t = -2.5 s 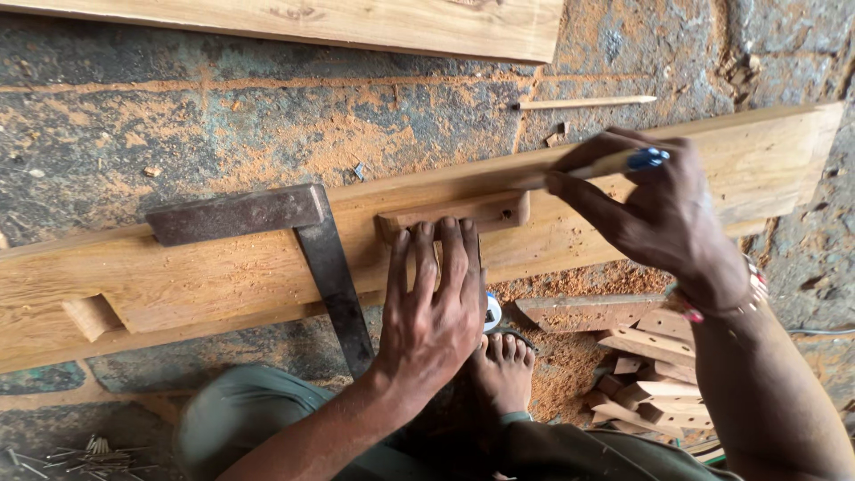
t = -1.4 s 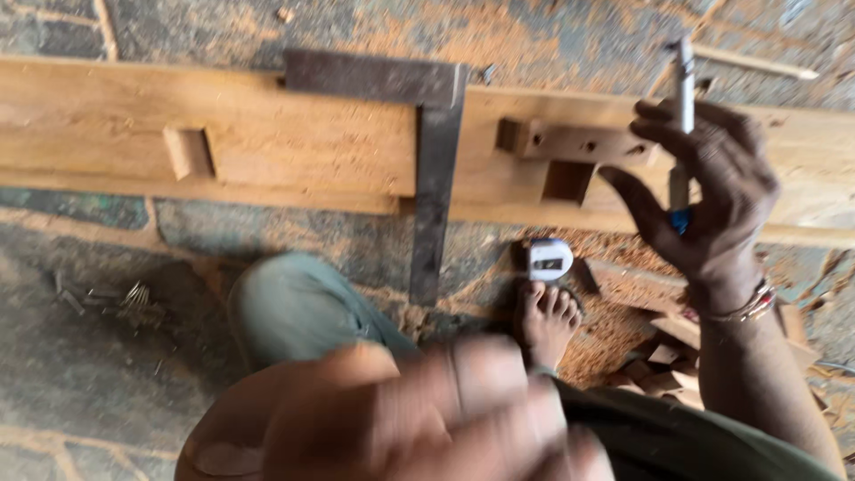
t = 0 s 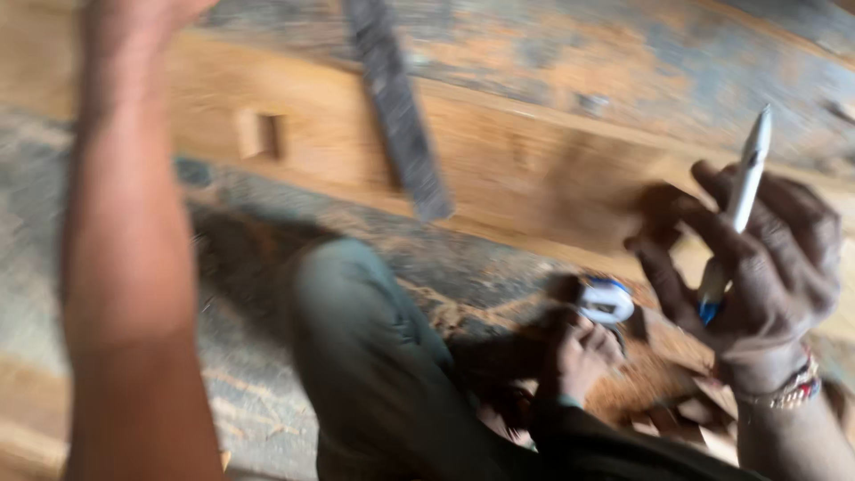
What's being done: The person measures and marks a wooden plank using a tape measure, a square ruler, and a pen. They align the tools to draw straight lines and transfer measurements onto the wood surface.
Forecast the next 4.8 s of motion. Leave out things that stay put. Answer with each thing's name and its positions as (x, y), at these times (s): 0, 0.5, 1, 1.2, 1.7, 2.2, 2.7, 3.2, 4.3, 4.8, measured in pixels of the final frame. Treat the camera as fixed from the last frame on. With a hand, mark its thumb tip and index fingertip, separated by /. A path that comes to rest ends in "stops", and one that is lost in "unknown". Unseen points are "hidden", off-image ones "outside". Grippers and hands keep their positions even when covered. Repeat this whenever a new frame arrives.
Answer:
white pen with blue cap: (737, 214) (517, 104) (556, 114) (577, 148) (547, 136) (613, 315) (386, 260) (233, 213) (275, 133) (235, 170)
dark metal try square: hidden hidden (222, 21) (244, 58) (232, 85) (221, 44) outside stops
white and blue tape measure: (605, 302) (605, 302) (605, 302) (605, 302) (605, 302) (579, 292) (333, 269) (158, 201) (114, 106) (100, 102)
right hand: (649, 240)/(685, 206) (452, 180)/(488, 91) (487, 190)/(517, 112) (500, 212)/(546, 159) (448, 186)/(515, 141) (561, 295)/(594, 306) (317, 271)/(356, 250) (198, 222)/(212, 202) (240, 129)/(251, 130) (206, 159)/(225, 150)

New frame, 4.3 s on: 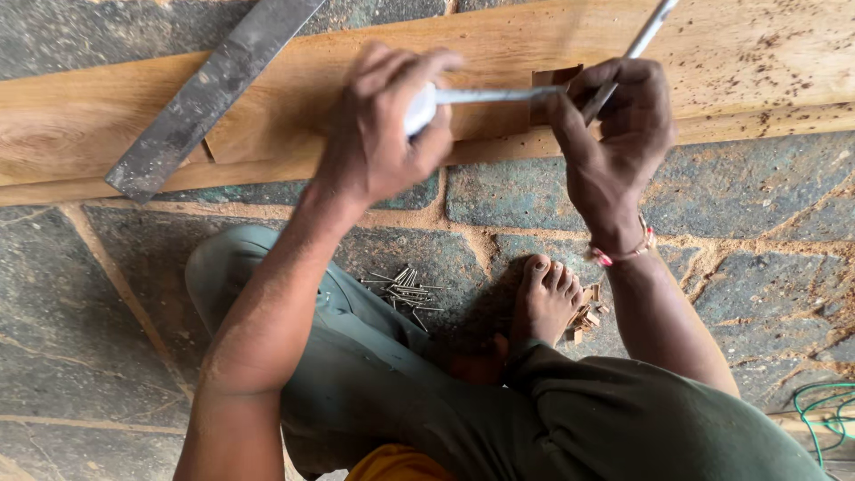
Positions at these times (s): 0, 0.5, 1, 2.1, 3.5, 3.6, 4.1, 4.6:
white pen with blue cap: (628, 60) (630, 98) (544, 146) (566, 142) (770, 95) (770, 95) (775, 92) (762, 55)
white and blue tape measure: (418, 108) (404, 108) (406, 113) (405, 113) (735, 76) (733, 76) (724, 67) (737, 58)
left hand: (449, 109)/(452, 83) (426, 92)/(425, 88) (429, 97)/(426, 91) (429, 94)/(424, 93) (680, 75)/(718, 97) (674, 73)/(711, 90) (675, 68)/(705, 97) (682, 70)/(703, 111)
right hand: (554, 85)/(589, 72) (551, 118)/(610, 83) (511, 116)/(517, 112) (529, 108)/(531, 104) (735, 110)/(729, 74) (738, 102)/(724, 68) (717, 77)/(710, 54) (693, 67)/(694, 47)

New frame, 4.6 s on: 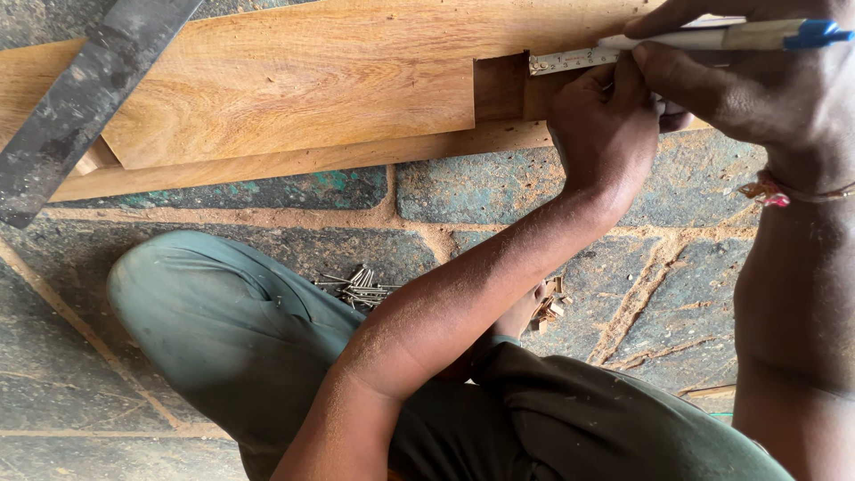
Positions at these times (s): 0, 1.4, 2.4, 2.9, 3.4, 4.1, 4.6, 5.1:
white pen with blue cap: (721, 37) (758, 76) hidden hidden (666, 130) (635, 112) (630, 114) (635, 84)
dark metal try square: (127, 51) (127, 51) outside (534, 12) (555, 17) (564, 13) stops
white and blue tape measure: (695, 40) (689, 74) (601, 184) stops
left hand: (641, 50)/(663, 95) (655, 98)/(656, 116) outside outside outside outside outside outside
right hand: (648, 51)/(650, 27) (688, 92)/(712, 58) outside outside (662, 98)/(659, 69) (617, 95)/(626, 67) (611, 98)/(621, 69) (613, 55)/(616, 42)

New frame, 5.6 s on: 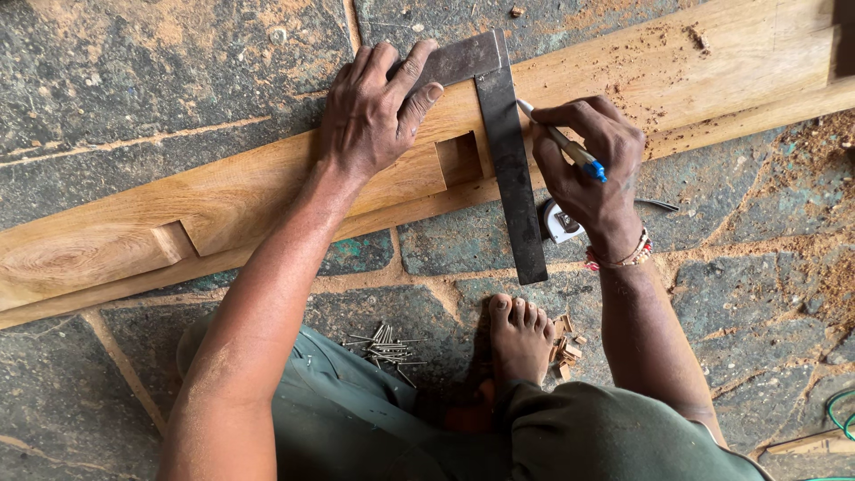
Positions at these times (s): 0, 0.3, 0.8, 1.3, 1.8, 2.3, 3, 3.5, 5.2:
white pen with blue cap: (561, 139) (583, 133) (529, 173) (463, 187) (464, 192) (446, 194) (426, 182) (431, 172) hidden
dark metal try square: (497, 106) (498, 105) (387, 138) (379, 142) (371, 143) (365, 144) (366, 142) (368, 143) (258, 30)
left hand: (438, 93)/(429, 43) (435, 94)/(425, 44) (338, 128)/(319, 89) (332, 126)/(315, 89) (328, 134)/(312, 95) (326, 130)/(308, 90) (330, 127)/(305, 86) (338, 131)/(309, 97) (178, 91)/(173, 96)
right hand: (545, 129)/(539, 119) (567, 113)/(560, 105) (510, 158)/(508, 147) (448, 181)/(445, 161) (447, 185)/(444, 167) (433, 188)/(424, 168) (414, 178)/(404, 161) (426, 169)/(413, 150) outside

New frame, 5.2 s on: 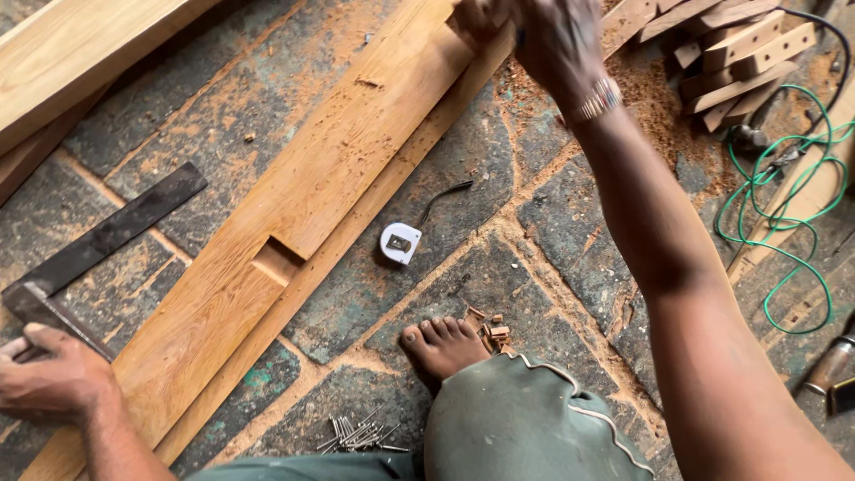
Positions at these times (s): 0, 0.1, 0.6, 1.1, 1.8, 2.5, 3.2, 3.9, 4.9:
white pen with blue cap: hidden (564, 17) (503, 55) (437, 97) (568, 97) (437, 247) (447, 240) (453, 246) (428, 266)
small wooden block with drilled holes: (484, 13) (526, 44) (545, 104) (545, 104) (530, 120) (385, 274) (378, 263) (383, 272) (330, 284)
small wooden block with drilled holes: hidden hidden (674, 2) (418, 97) (536, 103) (399, 259) (402, 244) (407, 259) (344, 258)
left hand: (46, 344)/(44, 350) (44, 343)/(49, 347) (49, 342)/(43, 347) (54, 346)/(50, 350) (68, 319)/(65, 324) (352, 263)/(364, 239) (413, 270)/(369, 247) (426, 293)/(391, 246) (292, 247)/(262, 215)
right hand: (536, 14)/outside (557, 49)/(546, 29) (662, 28)/(674, 15) (428, 121)/(430, 95) (548, 131)/(559, 102) (399, 290)/(407, 229) (404, 288)/(424, 235) (417, 297)/(433, 252) (411, 319)/(397, 275)

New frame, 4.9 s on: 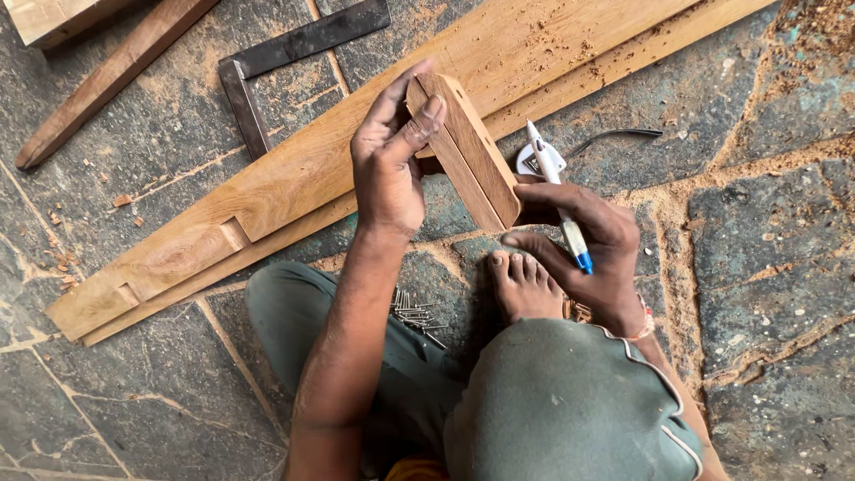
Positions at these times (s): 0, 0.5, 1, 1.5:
white pen with blue cap: (558, 196) (560, 202) (794, 204) (648, 165)
small wooden block with drilled holes: (454, 160) (463, 165) (609, 102) (540, 140)
small wooden block with drilled holes: (477, 147) (484, 156) (735, 122) hidden
left hand: (435, 112)/(423, 68) (450, 118)/(435, 73) (597, 66)/(561, 34) (513, 170)/(510, 112)
right hand: (509, 241)/(521, 190) (508, 238)/(523, 197) (739, 189)/(764, 186) (592, 187)/(618, 172)

